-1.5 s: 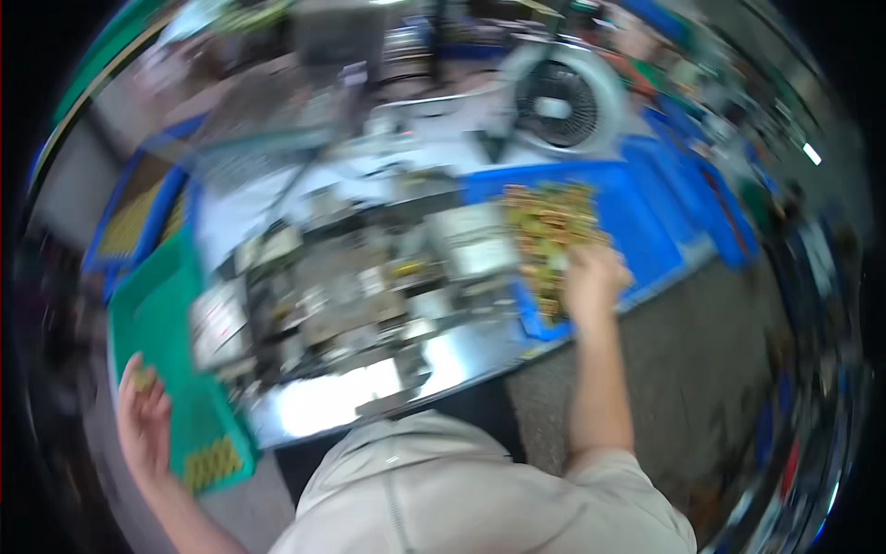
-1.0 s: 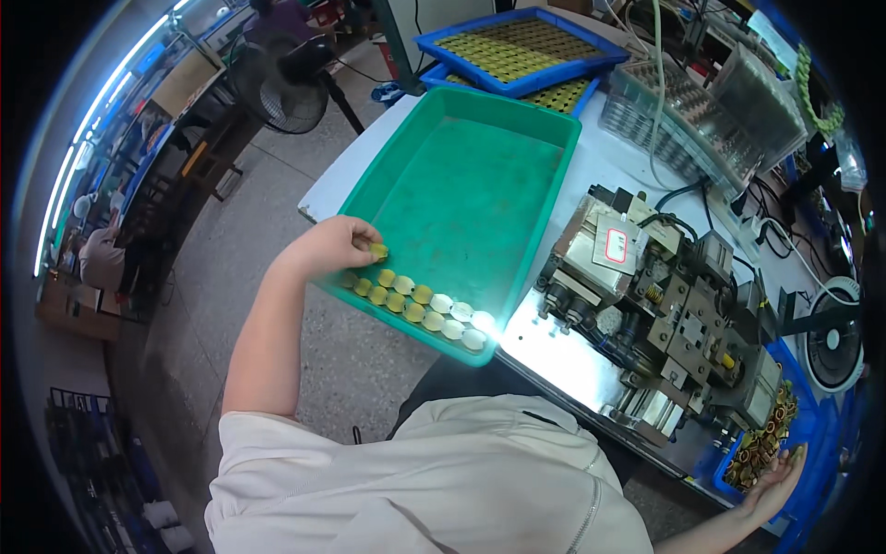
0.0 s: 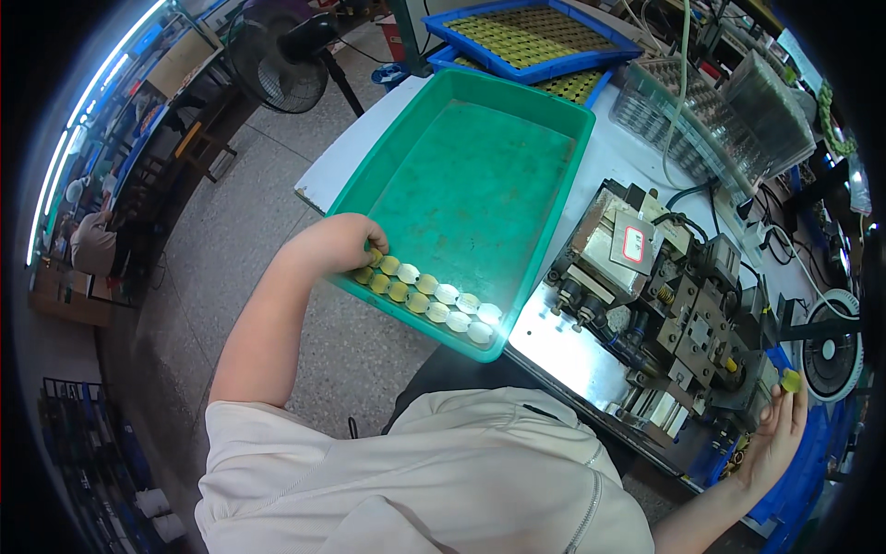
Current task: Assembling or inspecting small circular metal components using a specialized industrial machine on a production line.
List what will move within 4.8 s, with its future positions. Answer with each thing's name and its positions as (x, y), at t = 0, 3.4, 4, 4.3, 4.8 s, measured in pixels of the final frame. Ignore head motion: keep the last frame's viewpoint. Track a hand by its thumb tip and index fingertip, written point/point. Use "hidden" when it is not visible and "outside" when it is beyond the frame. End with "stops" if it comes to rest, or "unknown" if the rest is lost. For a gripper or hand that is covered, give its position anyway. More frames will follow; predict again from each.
copper coil with round yellow base: (790, 381) (706, 327) (703, 329) (716, 340) (722, 344)
right hand: (789, 396)/(798, 373) (707, 349)/(706, 324) (708, 358)/(699, 326) (773, 408)/(789, 380) (754, 433)/(758, 435)

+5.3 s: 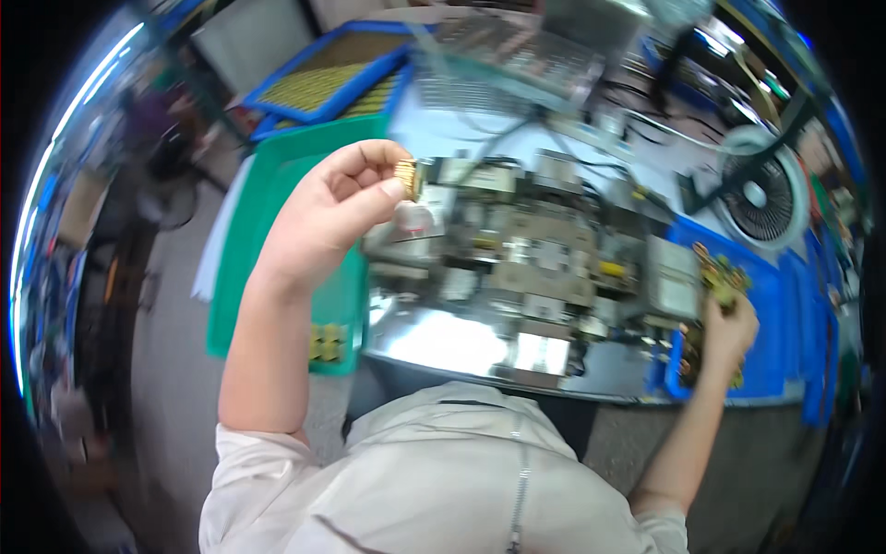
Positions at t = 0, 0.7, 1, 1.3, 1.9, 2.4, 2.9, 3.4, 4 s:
copper coil with round yellow base: (407, 179) (247, 300) (248, 313) (245, 322) stops
copper coil with round yellow base: (724, 295) (749, 303) (754, 308) (755, 306) (664, 252) (587, 248) (579, 255) (571, 250) (568, 249)
left hand: (404, 189)/(414, 169) (246, 309)/(252, 300) (245, 313)/(248, 306) (244, 319)/(246, 316) (244, 296)/(250, 289) (324, 233)/(321, 208) (343, 247)/(344, 224) (347, 250)/(352, 230) (354, 252)/(359, 235)
right hand: (715, 300)/(727, 297) (741, 301)/(752, 301) (745, 305)/(755, 306) (750, 305)/(758, 303) (663, 270)/(671, 236) (591, 265)/(588, 236) (588, 270)/(579, 242) (577, 264)/(568, 238) (573, 265)/(566, 239)

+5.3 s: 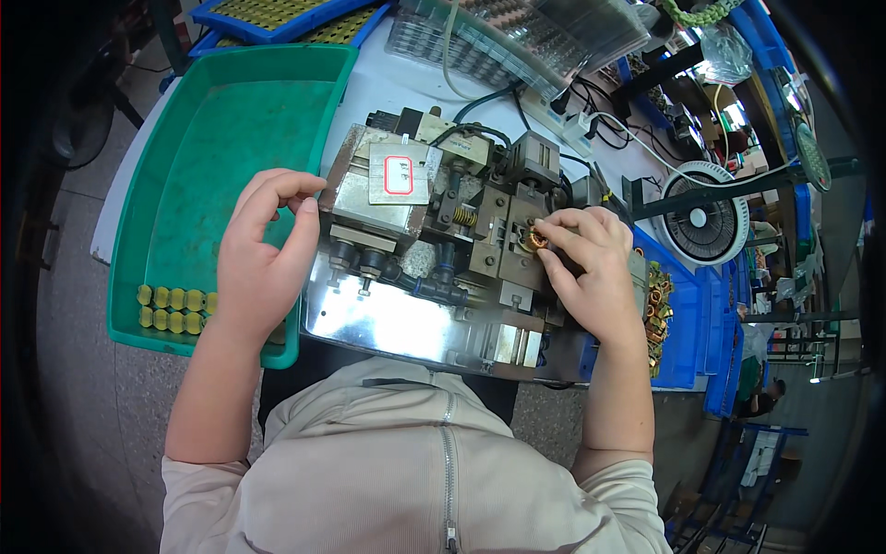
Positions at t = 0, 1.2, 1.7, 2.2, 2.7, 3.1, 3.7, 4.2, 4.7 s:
left hand: (305, 213)/(318, 190) (296, 207)/(304, 185) (498, 239)/(517, 223) (515, 243)/(526, 230) (515, 241)/(522, 227) (517, 242)/(525, 228) (514, 241)/(522, 229) stops
right hand: (547, 254)/(537, 230) (546, 261)/(529, 241) (554, 267)/(535, 237) (667, 342)/(672, 325) (632, 323)/(639, 301) (633, 325)/(643, 305) (635, 328)/(643, 315) stops

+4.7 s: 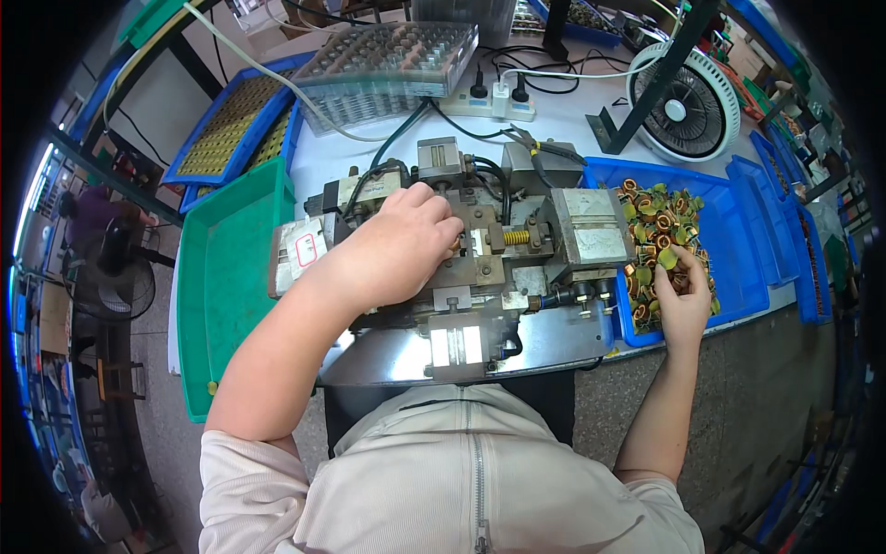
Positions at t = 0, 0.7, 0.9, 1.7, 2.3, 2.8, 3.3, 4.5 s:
copper coil with round yellow base: (455, 244) (455, 245) (455, 245) (451, 243) (450, 244) (447, 244) (449, 247) (386, 274)
left hand: (447, 247)/(446, 238) (444, 247)/(447, 235) (443, 247)/(447, 234) (421, 258)/(442, 241) (425, 254)/(445, 237) (437, 252)/(449, 234) (442, 248)/(449, 234) (376, 304)/(380, 251)

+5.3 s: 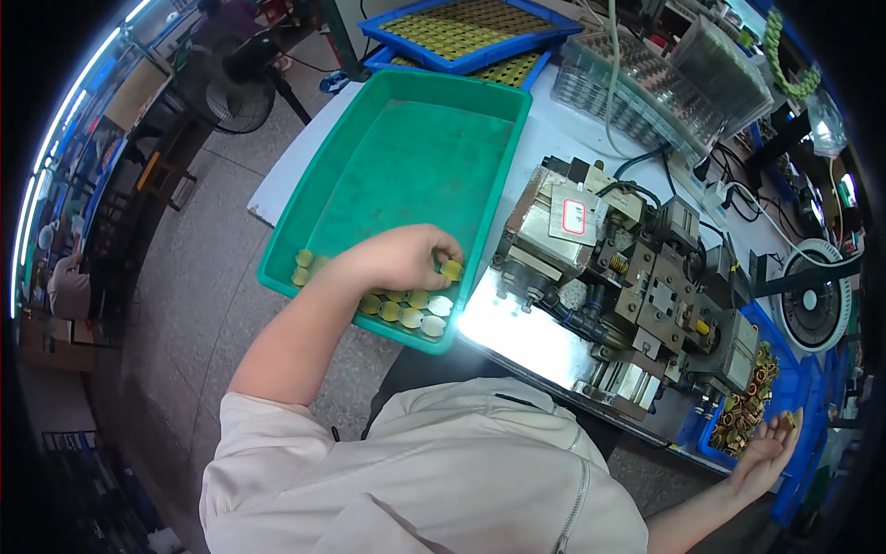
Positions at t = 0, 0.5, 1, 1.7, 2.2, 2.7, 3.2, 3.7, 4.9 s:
copper coil with round yellow base: (793, 418) (786, 400) (707, 319) (685, 298) (679, 301) (675, 298) (671, 297) (665, 300) (663, 297)
left hand: (444, 279)/(452, 263) (443, 281)/(451, 279) (435, 262)/(445, 254) (479, 225)/(492, 205) (481, 230)/(496, 211) (486, 235)/(500, 216) (486, 237)/(501, 219) unknown
right hand: (793, 432)/(797, 409) (785, 410)/(793, 381) (701, 337)/(714, 308) (686, 314)/(689, 286) (679, 318)/(682, 293) (675, 313)/(678, 290) (673, 312)/(672, 288) (679, 321)/(669, 295) (748, 433)/(755, 425)

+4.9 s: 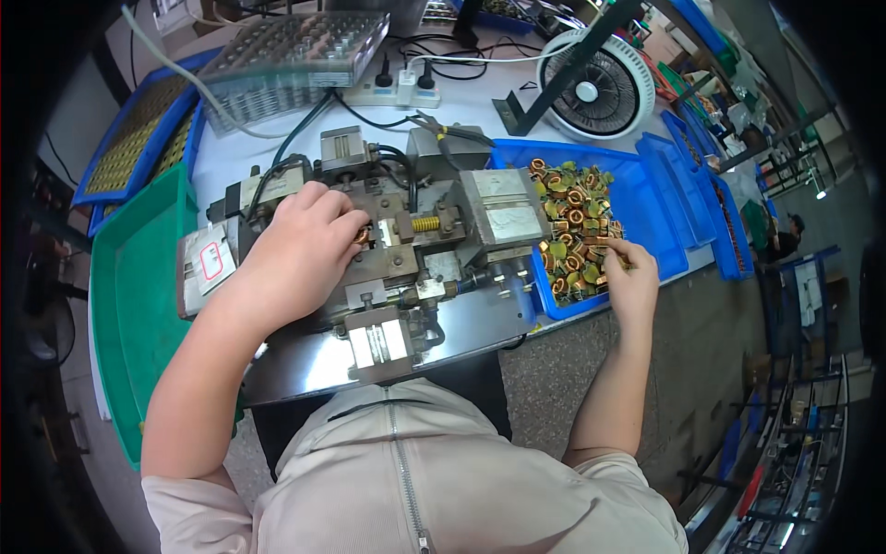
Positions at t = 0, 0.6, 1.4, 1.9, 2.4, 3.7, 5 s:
copper coil with round yellow base: (361, 235) (362, 238) (369, 237) (197, 211) (205, 332) (197, 338) (215, 356)
copper coil with round yellow base: hidden (597, 233) (603, 233) (607, 232) hidden (642, 217) (393, 212)
left hand: (355, 242)/(361, 224) (356, 241)/(356, 227) (356, 240)/(357, 227) (195, 249)/(195, 201) (202, 347)/(199, 333) (195, 346)/(195, 337) (199, 346)/(203, 340)
right hand: (613, 253)/(615, 240) (589, 240)/(604, 233) unknown

